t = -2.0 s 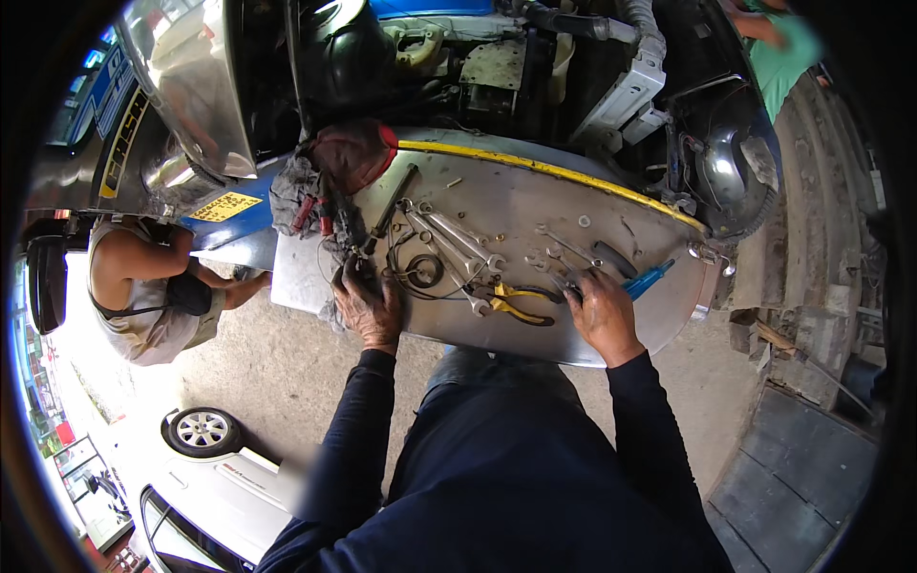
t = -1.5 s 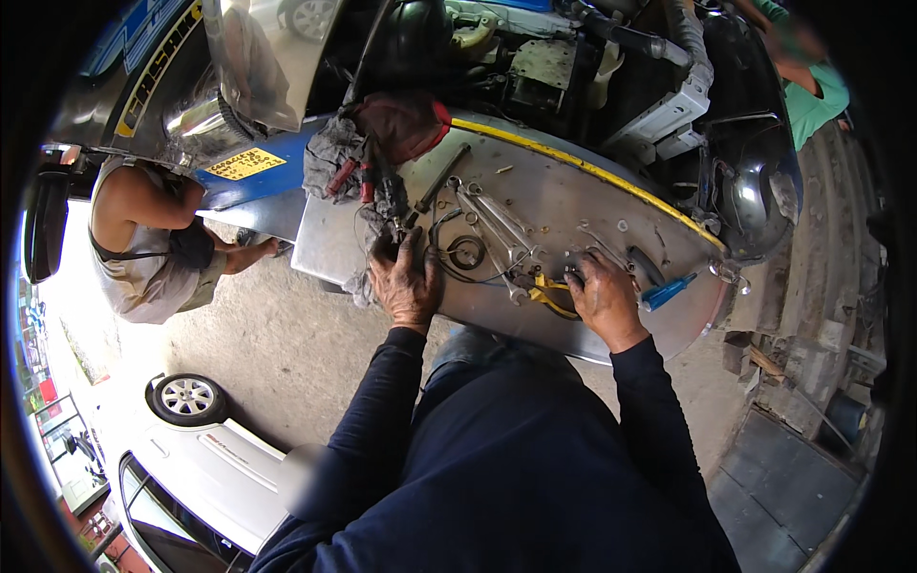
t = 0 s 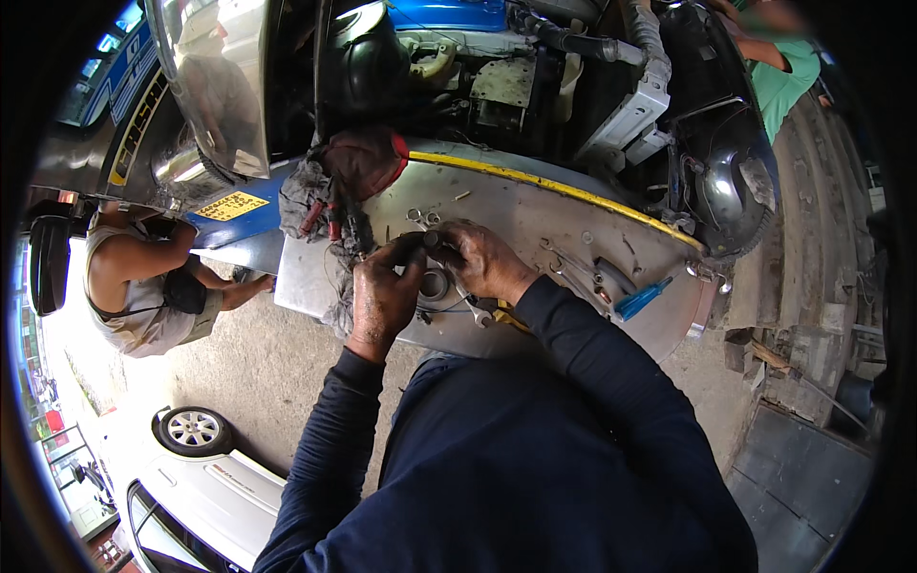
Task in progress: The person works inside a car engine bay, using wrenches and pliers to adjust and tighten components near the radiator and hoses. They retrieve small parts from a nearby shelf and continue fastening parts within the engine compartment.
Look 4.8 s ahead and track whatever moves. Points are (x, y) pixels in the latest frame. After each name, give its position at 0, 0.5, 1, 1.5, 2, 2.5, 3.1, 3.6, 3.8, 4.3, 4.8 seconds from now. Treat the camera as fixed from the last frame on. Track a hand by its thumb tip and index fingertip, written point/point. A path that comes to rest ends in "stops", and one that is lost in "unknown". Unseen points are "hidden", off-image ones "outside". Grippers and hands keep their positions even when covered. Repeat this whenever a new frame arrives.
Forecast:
long dark metal rod: (431, 244) (490, 290) (517, 296) (527, 332) (520, 339) (532, 343) (536, 333) (523, 317) (492, 272) (313, 249) (347, 230)
small metal spacer sleeve: hidden hidden hidden hidden hidden hidden hidden hidden (554, 283) (576, 240) (578, 236)
left hand: (422, 254)/(421, 238) (489, 309)/(481, 278) (488, 322)/(479, 292) (504, 354)/(493, 332) (499, 351)/(493, 347) (507, 357)/(499, 339) (510, 343)/(499, 329) (517, 291)/(504, 314) (448, 240)/(449, 258) (302, 248)/(309, 249) (345, 260)/(340, 250)
right hand: (438, 259)/(430, 241) (518, 305)/(503, 255) (562, 280)/(572, 286) (566, 307)/(559, 318) (564, 323)/(561, 326) (566, 325)/(568, 333) (576, 339)/(579, 318) (528, 334)/(531, 306) (557, 301)/(560, 282) (581, 245)/(585, 232) (577, 247)/(581, 233)

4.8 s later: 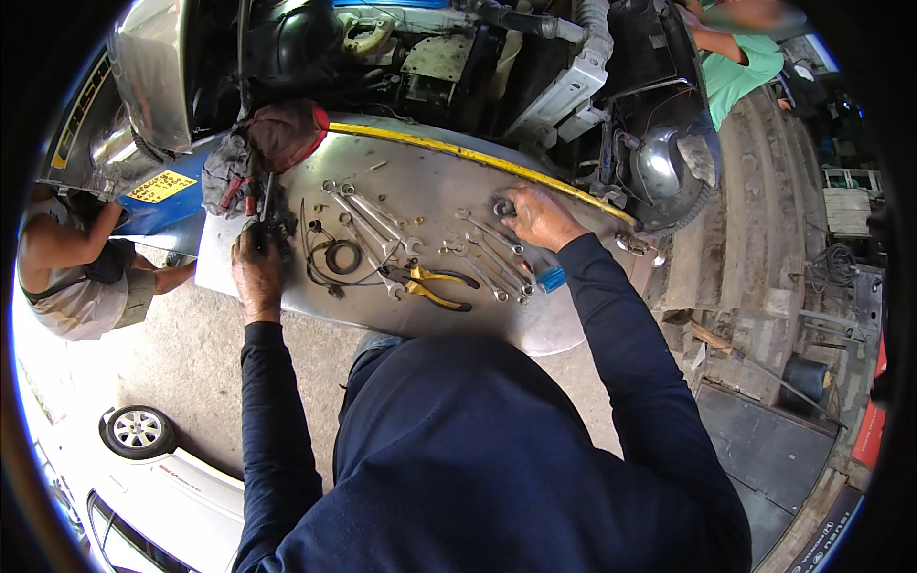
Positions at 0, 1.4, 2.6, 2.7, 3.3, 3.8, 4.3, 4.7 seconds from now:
dark pulley with bolt: hidden hidden (457, 94) (451, 90) (460, 93) (454, 94) (482, 104) (482, 104)
left hand: (266, 234)/(261, 224) (438, 122)/(434, 130) (428, 116)/(428, 103) (429, 110)/(430, 97) (432, 99)/(438, 89) (424, 105)/(435, 93) (418, 127)/(418, 125) (445, 96)/(440, 96)
right hand: (502, 220)/(507, 205) (477, 219)/(475, 204) (454, 91)/(454, 94) (450, 88)/(451, 92) (460, 89)/(459, 92) (454, 91)/(454, 94) (478, 98)/(477, 105) (477, 98)/(474, 99)

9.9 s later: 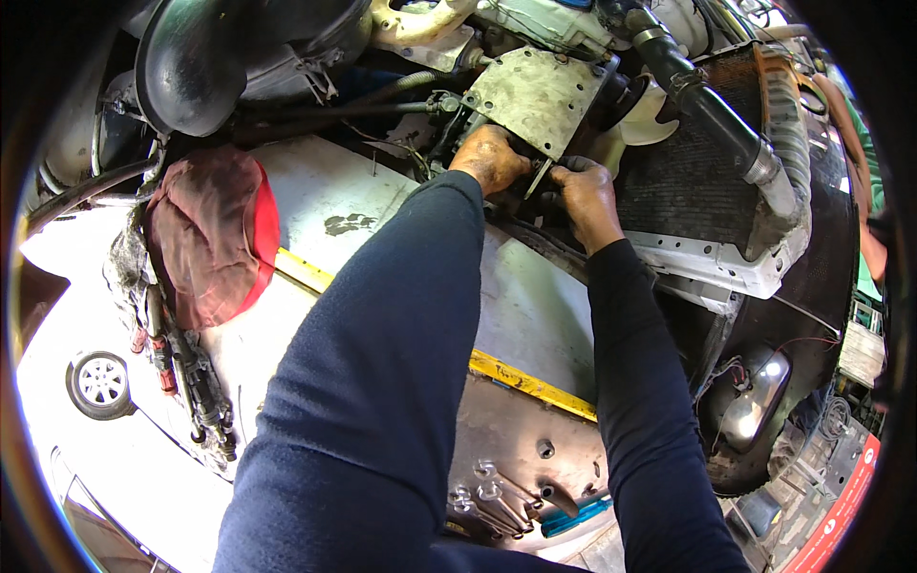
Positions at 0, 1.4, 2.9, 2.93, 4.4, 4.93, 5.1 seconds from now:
dark pulley with bolt: (559, 175) (550, 173) (533, 131) (533, 130) (546, 138) (546, 143) (551, 147)
left hand: (528, 166)/(510, 152) (526, 160)/(519, 149) (477, 135)/(482, 130) (472, 133)/(477, 129) (487, 147)/(501, 133) stops
right hand: (552, 168)/(547, 167) (547, 155)/(540, 150) (534, 123)/(527, 134) (532, 120)/(526, 131) (543, 129)/(538, 140) (538, 138)/(535, 138) (542, 138)/(539, 138)

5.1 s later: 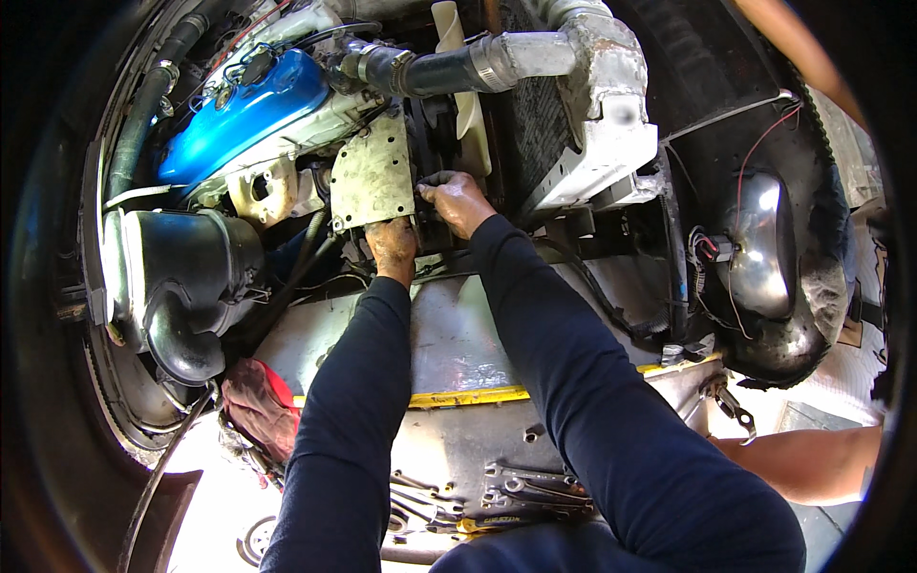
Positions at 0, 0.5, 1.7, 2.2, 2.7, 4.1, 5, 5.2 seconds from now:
dark pulley with bolt: (428, 185) (419, 187) (423, 192) (456, 176) (450, 149) (553, 398) (582, 472) (506, 483)
left hand: (399, 221)/(402, 203) (394, 225)/(395, 207) (397, 221)/(400, 195) (431, 281)/(422, 267) (462, 562)/(452, 565) (473, 539)/(464, 529) (406, 522)/(394, 501) (406, 549)/(395, 528)
right hand: (415, 187)/(416, 187) (410, 186)/(411, 186) (425, 200)/(425, 189) (448, 192)/(446, 191) (454, 160)/(452, 144) (545, 417)/(544, 378) (588, 479)/(588, 466) (515, 496)/(506, 483)

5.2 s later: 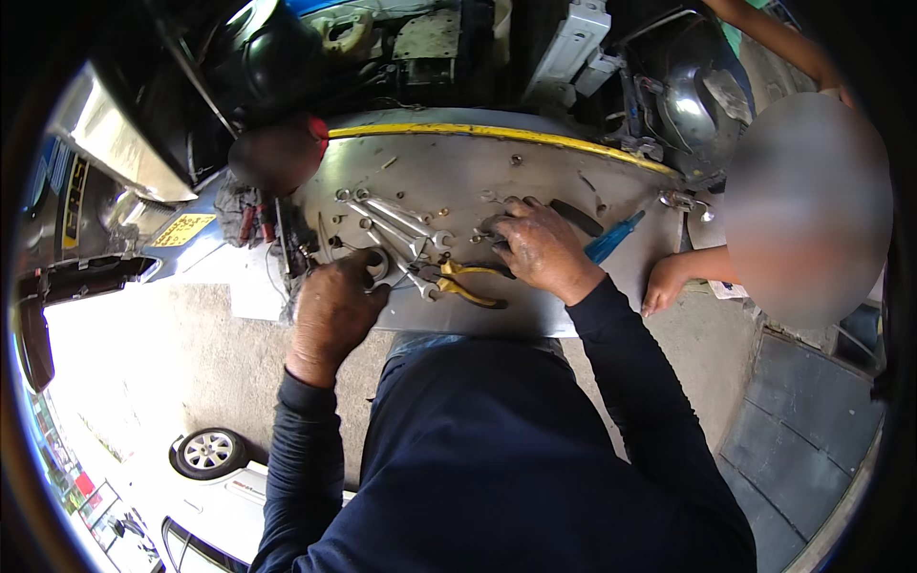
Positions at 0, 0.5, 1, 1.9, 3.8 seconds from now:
dark pulley with bolt: (496, 229) (448, 213) (485, 75) (459, 70) (452, 71)
left hand: (383, 287)/(377, 261) (429, 205)/(447, 216) (417, 81)/(418, 78) (431, 75)/(424, 72) (429, 70)/(419, 67)
right hand: (502, 248)/(496, 230) (451, 218)/(447, 194) (478, 80)/(479, 77) (451, 68)/(453, 70) (450, 67)/(452, 78)

